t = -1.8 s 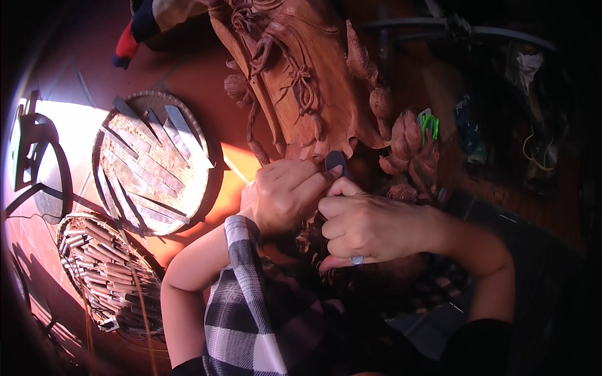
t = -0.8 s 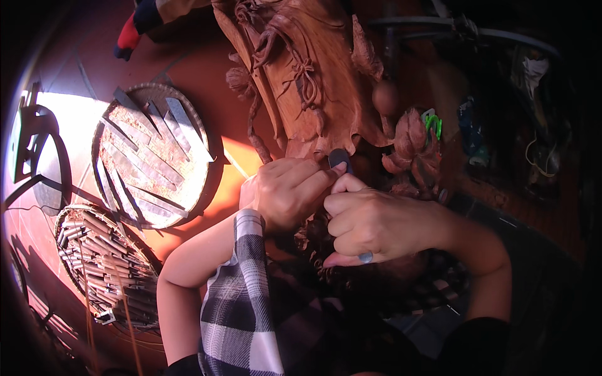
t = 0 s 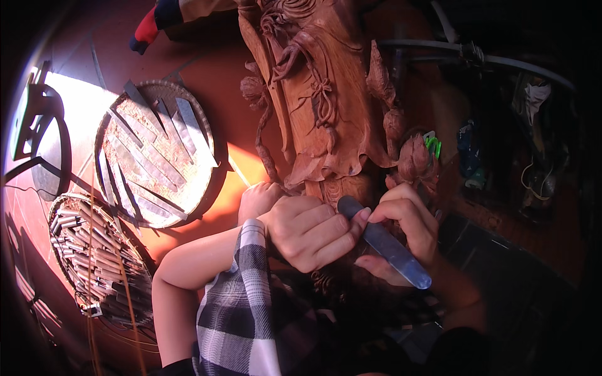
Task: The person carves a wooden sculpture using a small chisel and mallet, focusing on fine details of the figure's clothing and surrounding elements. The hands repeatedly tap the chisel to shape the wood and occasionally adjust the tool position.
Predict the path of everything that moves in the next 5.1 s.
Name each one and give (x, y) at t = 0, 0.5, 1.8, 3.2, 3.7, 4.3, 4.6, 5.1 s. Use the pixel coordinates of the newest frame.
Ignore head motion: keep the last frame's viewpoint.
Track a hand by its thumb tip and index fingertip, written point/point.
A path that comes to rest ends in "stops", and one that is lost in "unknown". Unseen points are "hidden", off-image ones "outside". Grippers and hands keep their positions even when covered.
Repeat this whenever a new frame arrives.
flat steel carving blade: (384, 242) (394, 194) (391, 184) (388, 186) (385, 186) (384, 213) (368, 207) (345, 201)
left hand: (335, 229)/(362, 213) (336, 246)/(354, 191) (346, 236)/(361, 174) (345, 233)/(360, 176) (345, 227)/(359, 169) (326, 208)/(326, 191) (344, 187)/(346, 197) (350, 185)/(370, 199)
right hand: (355, 261)/(371, 220) (391, 193)/(380, 182) (389, 181)/(381, 171) (387, 186)/(381, 176) (384, 182)/(377, 174) (373, 211)/(381, 189) (367, 217)/(357, 189) (344, 224)/(336, 204)

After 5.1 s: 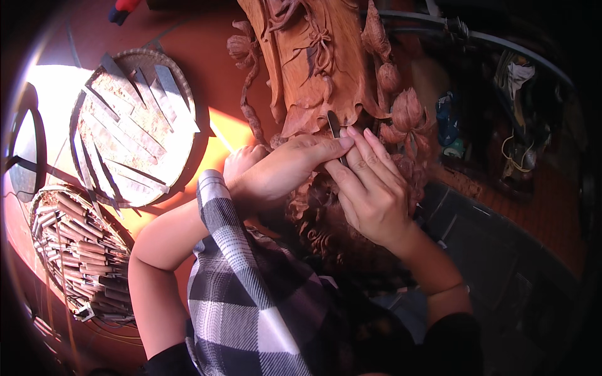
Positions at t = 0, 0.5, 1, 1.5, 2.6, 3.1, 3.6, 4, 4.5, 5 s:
flat steel carving blade: (342, 153) (352, 153) (362, 147) (361, 154) (359, 149) (362, 150) (363, 148) (348, 155) (354, 160) (356, 158)
left hand: (348, 136)/(365, 153) (364, 140)/(364, 168) (364, 140)/(368, 163) (371, 131)/(371, 162) (362, 136)/(367, 164) (359, 137)/(367, 161) (365, 129)/(372, 160) (355, 134)/(363, 160) (359, 137)/(364, 168) (361, 139)/(362, 158)
right hand: (341, 177)/(333, 156) (346, 173)/(350, 175) (346, 175)/(349, 178) (353, 169)/(353, 171) (353, 176)/(355, 179) (352, 175)/(353, 176) (353, 174)/(351, 172) (346, 176)/(349, 175) (358, 186)/(364, 180) (362, 182)/(370, 176)

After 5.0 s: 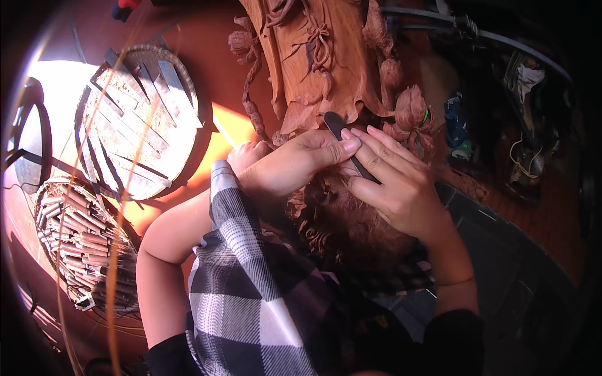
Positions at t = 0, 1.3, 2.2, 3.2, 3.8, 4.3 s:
left hand: (360, 138)/(363, 157) (363, 143)/(364, 172) (366, 134)/(370, 162) (361, 135)/(366, 169) (369, 133)/(369, 169) (366, 138)/(362, 172)
right hand: (361, 182)/(369, 176) (349, 183)/(348, 181) (351, 180)/(354, 181) (349, 176)/(351, 182) (354, 174)/(357, 180) (355, 176)/(350, 183)

